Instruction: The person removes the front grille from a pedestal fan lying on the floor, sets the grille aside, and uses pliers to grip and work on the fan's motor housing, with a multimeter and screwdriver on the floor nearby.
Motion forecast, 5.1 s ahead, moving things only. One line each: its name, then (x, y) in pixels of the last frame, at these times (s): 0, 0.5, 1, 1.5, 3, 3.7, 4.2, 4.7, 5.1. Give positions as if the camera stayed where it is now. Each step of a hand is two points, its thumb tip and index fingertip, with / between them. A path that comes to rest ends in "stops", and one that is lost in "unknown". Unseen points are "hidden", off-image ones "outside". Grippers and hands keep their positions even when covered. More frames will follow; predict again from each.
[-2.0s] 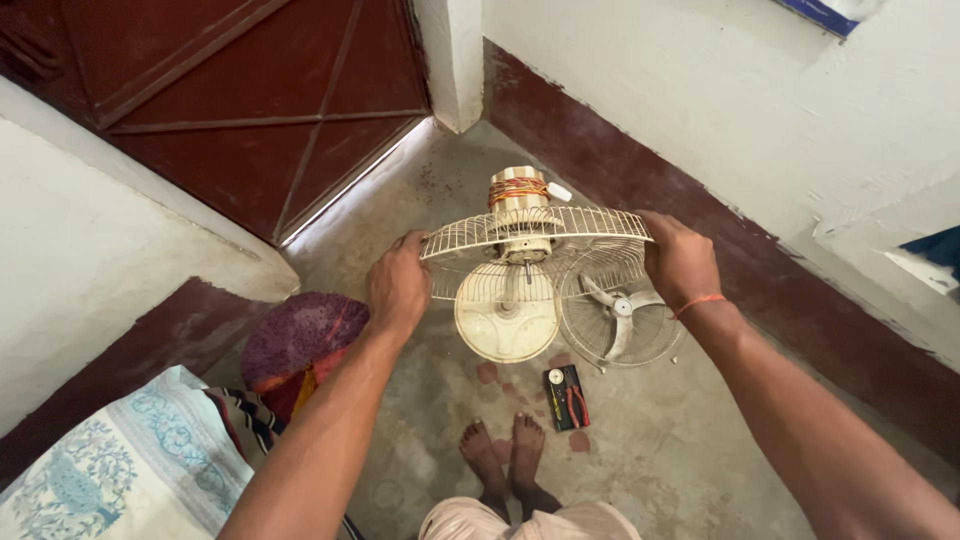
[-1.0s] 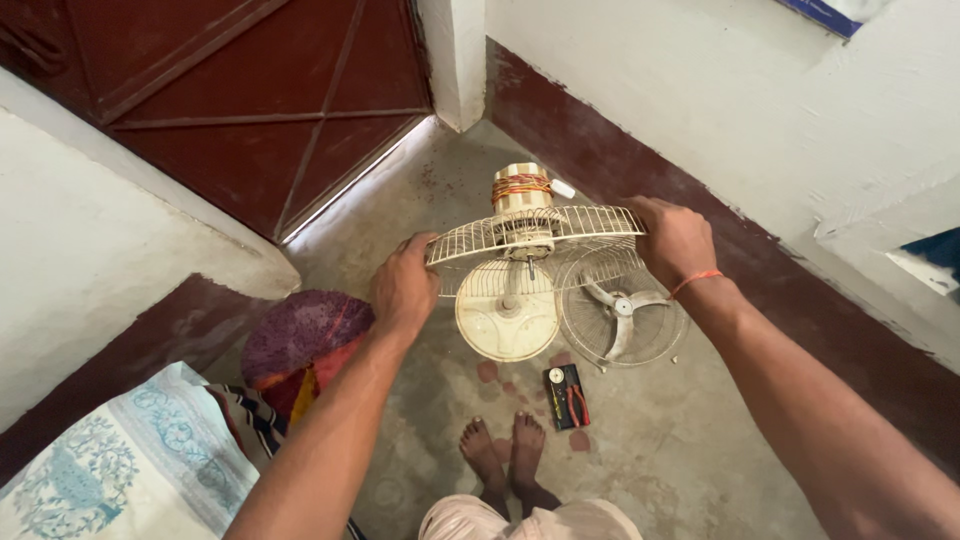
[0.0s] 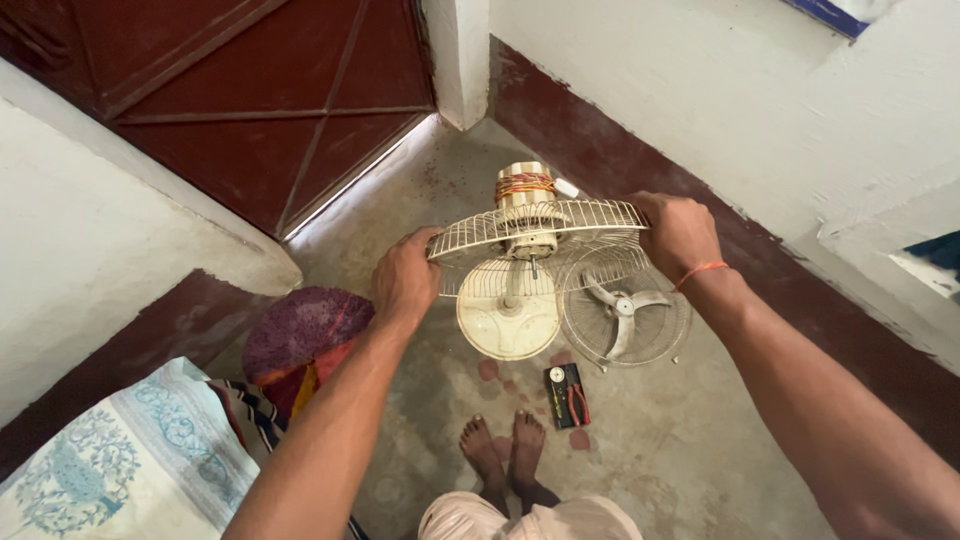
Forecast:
cream wire fan grille with open center ring: (535, 235) (539, 236) (537, 237) (534, 240) (552, 300) (588, 273) (606, 250) (632, 250) (670, 280)
left hand: (428, 257)/(436, 228) (433, 268)/(437, 235) (430, 264)/(437, 228) (427, 257)/(437, 227) (450, 275)/(444, 267) (444, 271)/(456, 262) (439, 189)/(478, 204) (430, 212)/(517, 168) (467, 232)/(562, 191)
right hand: (645, 227)/(625, 199) (642, 222)/(625, 200) (642, 232)/(628, 204) (644, 243)/(626, 210) (645, 243)/(654, 232) (745, 257)/(734, 229) (792, 268)/(768, 233) (847, 355)/(791, 274) (873, 396)/(802, 286)

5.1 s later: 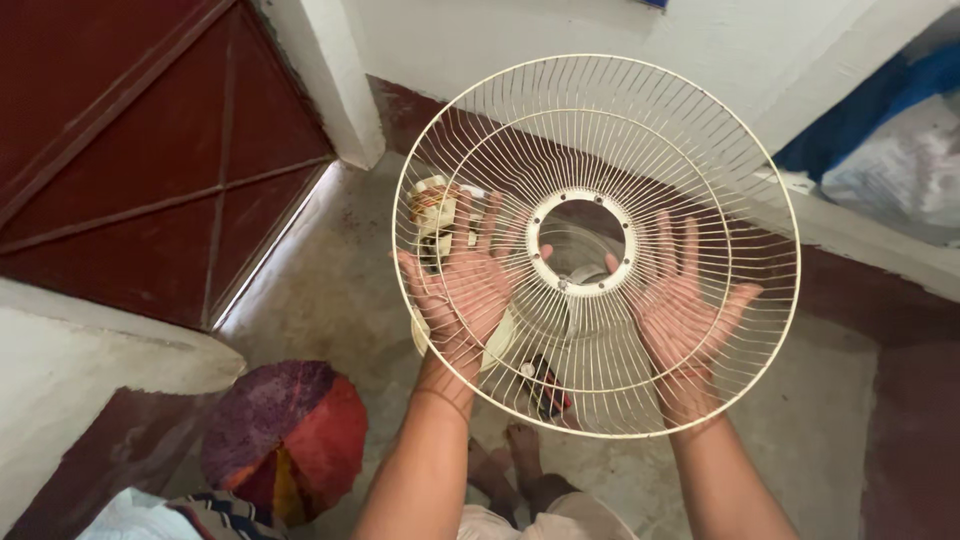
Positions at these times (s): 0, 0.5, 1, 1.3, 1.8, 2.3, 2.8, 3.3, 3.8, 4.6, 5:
cream wire fan grille with open center ring: (583, 243) (647, 244) (699, 237) (743, 220) (736, 221) (703, 206) (659, 208) (605, 227) (572, 257) (564, 277) (561, 282)
left hand: (391, 254)/(467, 192) (435, 231)/(530, 179) (501, 221)/(576, 180) (535, 231)/(602, 177) (539, 246)/(580, 190) (532, 220)/(568, 179) (535, 225)/(557, 192) (504, 246)/(522, 220) (493, 266)/(504, 247) (489, 273)/(504, 264) (496, 277)/(496, 271)
right hand: (772, 288)/(689, 215) (853, 300)/(763, 225) (902, 275)/(801, 210) (938, 229)/(829, 180) (921, 209)/(825, 167) (865, 201)/(797, 167) (786, 196)/(736, 171) (705, 211)/(672, 190) (647, 245)/(626, 227) (635, 265)/(618, 253) (626, 264)/(623, 257)

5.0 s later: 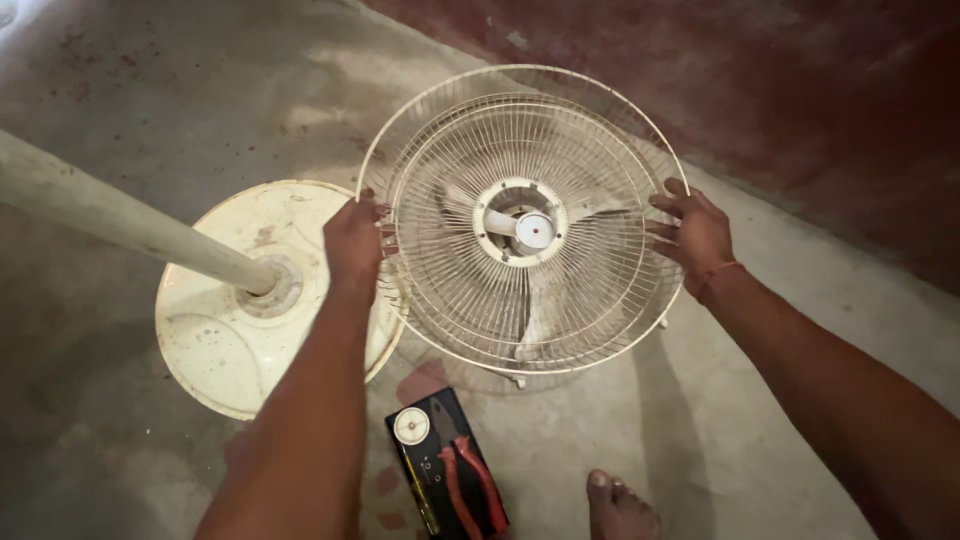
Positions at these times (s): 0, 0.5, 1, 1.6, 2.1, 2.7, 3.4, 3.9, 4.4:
left hand: (369, 196)/(379, 186) (409, 187)/(380, 189) (405, 172)/(395, 183) (405, 165)/(398, 186) (399, 166)/(386, 179) (379, 160)/(397, 182) (324, 135)/(430, 130) (334, 133)/(470, 114) (284, 144)/(431, 118)
right hand: (675, 196)/(666, 182) (666, 215)/(662, 182) (659, 211)/(673, 180) (667, 218)/(684, 174) (663, 221)/(682, 179) (648, 232)/(677, 191) (638, 121)/(567, 133) (654, 109)/(540, 97) (592, 103)/(483, 97)

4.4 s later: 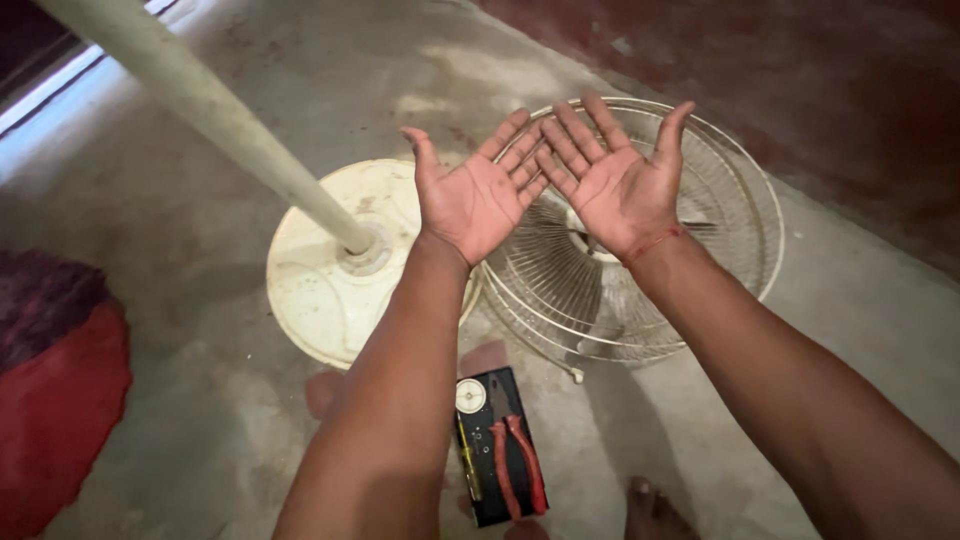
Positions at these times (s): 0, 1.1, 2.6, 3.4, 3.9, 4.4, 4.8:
red-handled pliers: (511, 442) (511, 442) (511, 442) (514, 441) (518, 440) (505, 420) (493, 419)
left hand: (401, 120)/(532, 110) (237, 298)/(431, 226) (361, 380)/(477, 351) (426, 361)/(519, 398) (521, 397)/(520, 402) (513, 405)/(519, 369) (495, 415)/(504, 371)
right hand: (696, 106)/(584, 95) (618, 175)/(458, 192) (541, 313)/(476, 337) (504, 392)/(495, 403) (491, 394)/(487, 407) (504, 393)/(496, 398) (508, 411)/(485, 380)

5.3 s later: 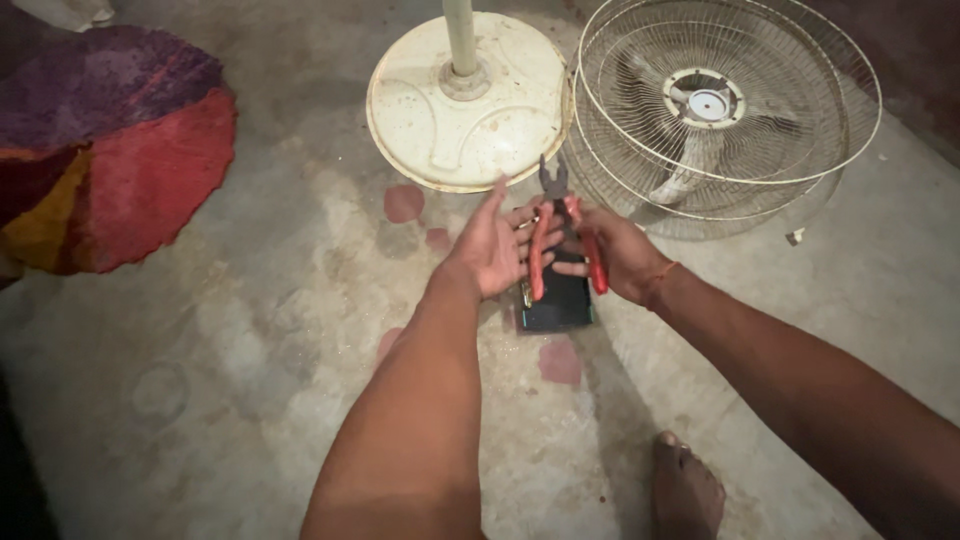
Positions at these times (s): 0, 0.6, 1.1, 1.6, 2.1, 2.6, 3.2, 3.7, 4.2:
red-handled pliers: (562, 228) (564, 203) (550, 181) (555, 54) hidden hidden hidden hidden hidden
left hand: (501, 178)/(551, 201) (423, 175)/(543, 182) (388, 161)/(529, 153) (238, 62)/(498, 57) unknown
right hand: (576, 214)/(551, 205) (664, 145)/(559, 175) (650, 112)/(541, 153) outside/(537, 65) unknown

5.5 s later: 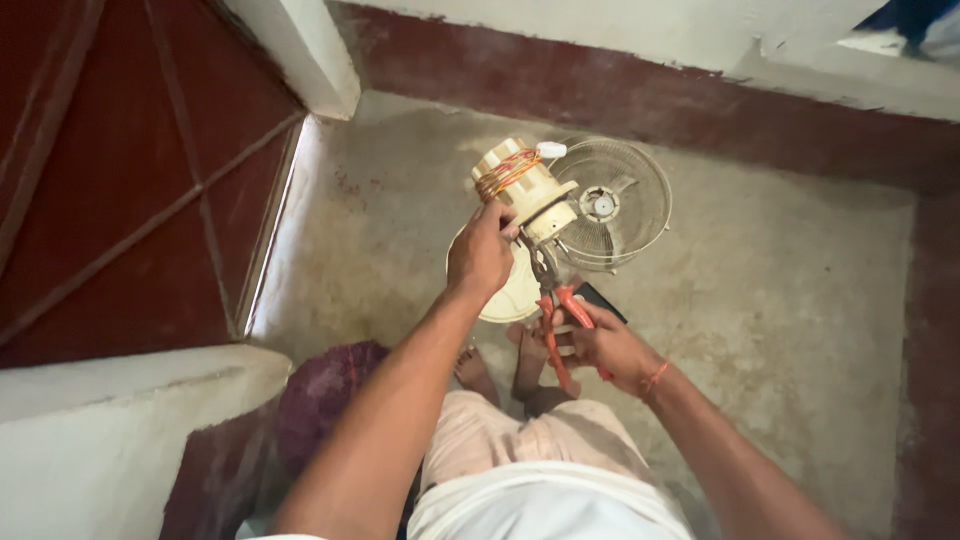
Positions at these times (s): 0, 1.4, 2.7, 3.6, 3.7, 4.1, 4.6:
red-handled pliers: (559, 307) (543, 271) (549, 289) (548, 287) (549, 286) (549, 286) (547, 277)
right hand: (566, 337)/(549, 317) (558, 314)/(544, 292) (569, 324)/(532, 294) (561, 322)/(533, 292) (561, 322)/(533, 291) (559, 317)/(536, 293) (560, 318)/(546, 301)

